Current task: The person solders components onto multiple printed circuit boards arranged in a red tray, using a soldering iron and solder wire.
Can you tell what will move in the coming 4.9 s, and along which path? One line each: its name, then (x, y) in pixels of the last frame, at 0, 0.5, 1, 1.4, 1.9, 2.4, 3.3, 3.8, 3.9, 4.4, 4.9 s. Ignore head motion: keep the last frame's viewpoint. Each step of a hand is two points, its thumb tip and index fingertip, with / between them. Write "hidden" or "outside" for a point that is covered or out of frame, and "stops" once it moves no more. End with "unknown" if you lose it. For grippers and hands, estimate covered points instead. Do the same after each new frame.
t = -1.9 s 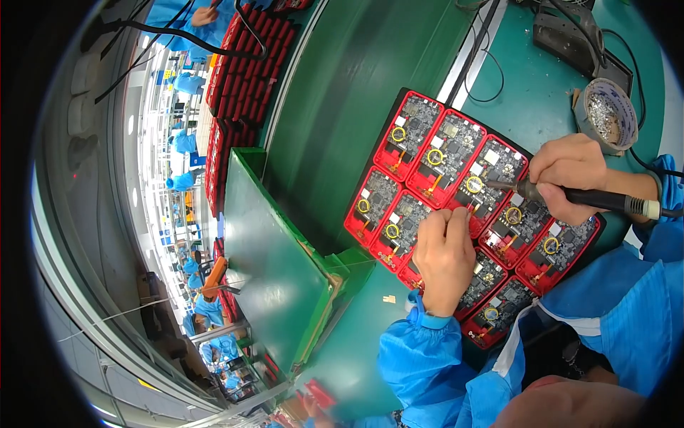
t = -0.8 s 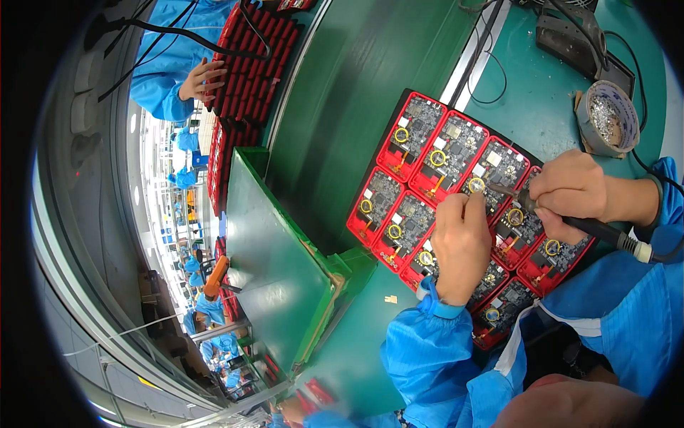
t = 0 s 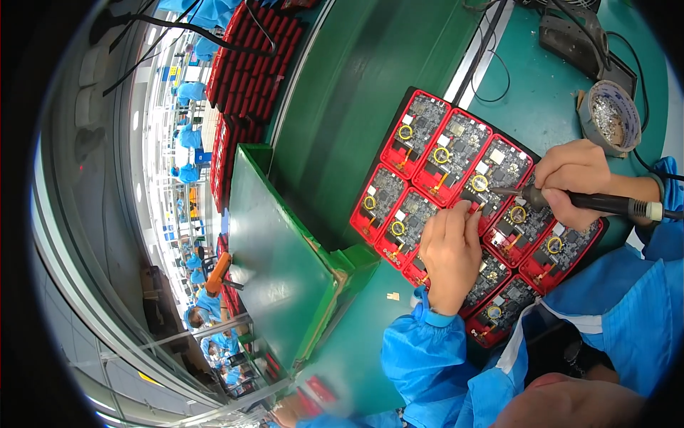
black soldering iron: (579, 200) (576, 202) (576, 209) (578, 212) (567, 234) (553, 258) (515, 251) (514, 252) (513, 256) (510, 267) (508, 269)
thin silver solder wire: (171, 338) (152, 334) (152, 327) (142, 316) (154, 351) (491, 259) (314, 321) (316, 320) (316, 320) (310, 292) (308, 285)
left hand: (474, 213)/(467, 205) (478, 205)/(469, 195) (482, 194)/(474, 182) (465, 206)/(451, 189) (503, 228)/(490, 211) (476, 272)/(474, 269) (433, 284)/(429, 283) (434, 280)/(431, 279) (435, 279)/(431, 278) (436, 270)/(432, 269) (429, 259)/(419, 248)
right hand: (547, 191)/(553, 190) (543, 194)/(549, 192) (544, 201)/(547, 198) (550, 204)/(550, 199) (529, 223)/(523, 215) (518, 245)/(510, 243) (484, 255)/(484, 252) (484, 254)/(483, 254) (484, 257)/(482, 257) (480, 266)/(475, 267) (478, 267)/(478, 268)

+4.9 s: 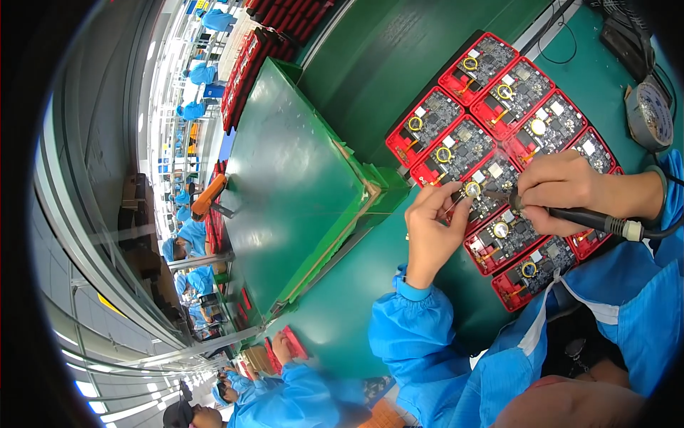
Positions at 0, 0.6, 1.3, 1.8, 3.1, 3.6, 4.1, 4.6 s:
black soldering iron: (562, 213) (562, 211) (568, 200) (565, 200) (569, 195) (562, 196) stops
thin silver solder wire: (321, 205) (319, 211) (317, 209) (319, 206) (314, 234) (314, 225) (315, 216) (315, 188)
left hand: (465, 201)/(457, 186) (471, 197)/(468, 181) (472, 195)/(467, 181) (472, 194)/(467, 181) (455, 208)/(451, 202) (463, 219)/(460, 215) (467, 210)/(462, 205) (471, 206)/(466, 199)
right hand: (530, 207)/(534, 206) (531, 206)/(534, 204) (538, 195)/(540, 193) (535, 195)/(535, 193) (538, 192)/(540, 189) (531, 196)/(533, 194) unknown

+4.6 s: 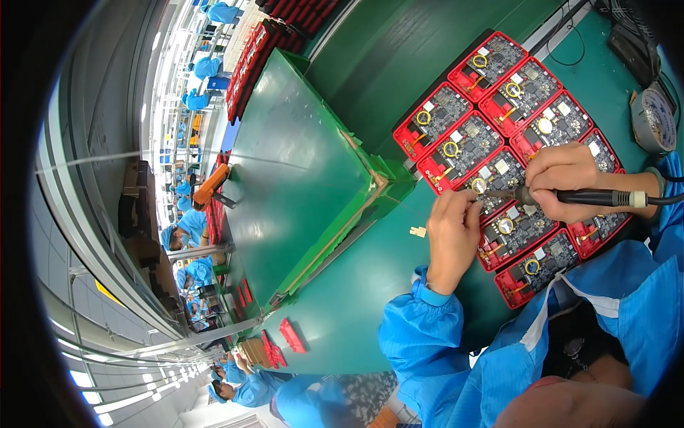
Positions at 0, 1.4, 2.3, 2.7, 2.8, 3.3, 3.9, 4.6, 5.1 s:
black soldering iron: (566, 196) (557, 178) (545, 153) (540, 143) (539, 147) (533, 156) (529, 167) (536, 148) (536, 147)
thin silver solder wire: (321, 179) (316, 220) (307, 233) (307, 236) (307, 229) (309, 221) (305, 212) stops
left hand: (476, 202)/(471, 195) (455, 207)/(457, 205) (440, 193)/(438, 188) (441, 189)/(438, 184) (441, 188)/(438, 183) (446, 177)/(444, 174) (452, 171)/(450, 168) (448, 177)/(446, 173) (446, 175)/(444, 173)
right hand: (537, 193)/(539, 191) (526, 174)/(526, 161) unknown

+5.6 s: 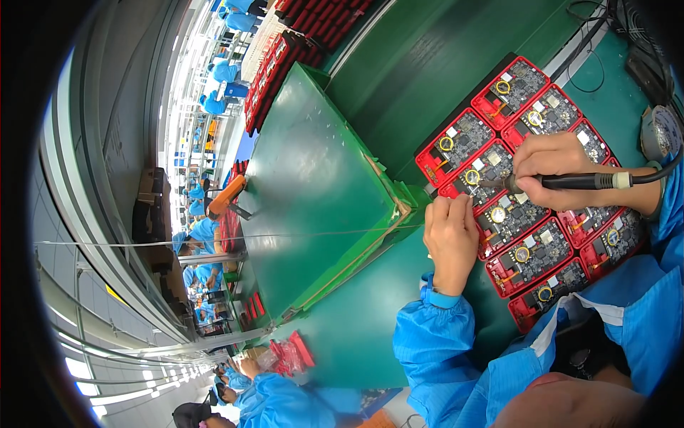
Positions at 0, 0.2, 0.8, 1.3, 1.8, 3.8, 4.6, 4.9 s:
black soldering iron: (552, 182) (550, 181) (550, 186) (548, 205) (576, 172) (617, 140) (616, 147) (615, 150)
thin silver solder wire: (320, 233) (320, 233) (319, 218) (315, 238) (139, 288) (409, 176) (408, 174) (409, 170)
right hand: (521, 182)/(529, 179) (519, 184)/(526, 178) (519, 185)/(524, 182) (519, 202)/(526, 198) (537, 169)/(541, 165) (595, 126)/(597, 130) unknown

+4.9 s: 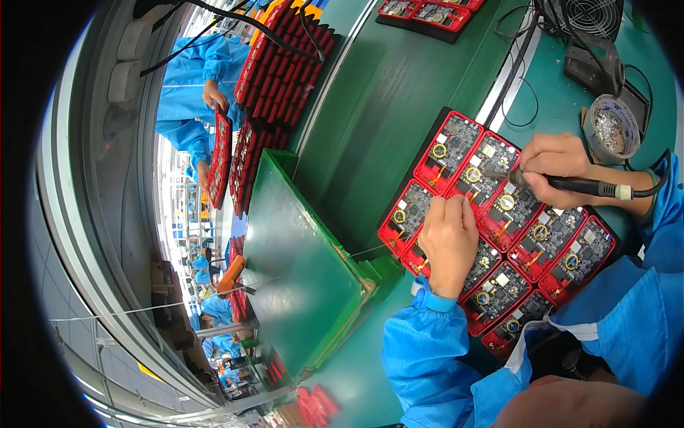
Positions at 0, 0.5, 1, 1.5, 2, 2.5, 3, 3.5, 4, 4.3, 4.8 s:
black soldering iron: (558, 182) (556, 208) (560, 188) (557, 183) (557, 187) (553, 198) (518, 126) (512, 135) (510, 139) (509, 143) (507, 153)
thin silver solder wire: (369, 250) (364, 245) (361, 249) (361, 248) (357, 238) (349, 239) (318, 197) (326, 208) (326, 207) (326, 203) (325, 200)
left hand: (465, 199)/(462, 201) (471, 193)/(468, 198) (467, 199)/(462, 200) (471, 197)/(467, 198) (476, 191)/(473, 192) (445, 195)/(442, 194) (415, 155)/(413, 155) (440, 166)/(438, 165) (440, 166)/(439, 164) (441, 166)/(440, 164) (445, 161)/(441, 159)
right hand: (529, 177)/(532, 176) (529, 197)/(534, 194) (530, 183)/(531, 179) (527, 178)/(531, 177) (527, 181)/(531, 179) (524, 190)/(529, 188) (474, 116)/(482, 122) (476, 129)/(488, 135) (473, 133)/(483, 139) (474, 135)/(483, 141) (474, 142)/(482, 146)

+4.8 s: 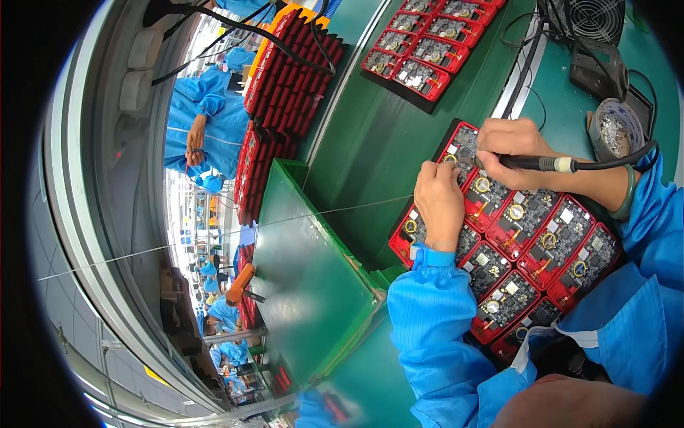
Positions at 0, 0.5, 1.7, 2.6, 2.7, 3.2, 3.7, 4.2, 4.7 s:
black soldering iron: (516, 162) (521, 157) (514, 173) (520, 229) (516, 223) (473, 204) (469, 206) (470, 206) (481, 187)
thin silver solder wire: (337, 210) (335, 218) (337, 207) (311, 262) (315, 303) (318, 309) (318, 303) (320, 302) (304, 274)
left hand: (455, 170)/(451, 168) (444, 176)/(437, 159) (448, 170)/(438, 152) (470, 239)/(457, 228) (445, 257)/(436, 254) (419, 255)/(415, 251) (421, 252)/(418, 251) (420, 248)/(416, 246) (402, 225)/(396, 221)
right hand: (483, 152)/(492, 155) (487, 150)/(493, 152) (482, 165)/(491, 165) (489, 224)/(487, 216) (482, 222)/(480, 216) (444, 214)/(447, 212) (443, 217)/(447, 212) (443, 216)/(447, 213) (447, 192)/(453, 194)

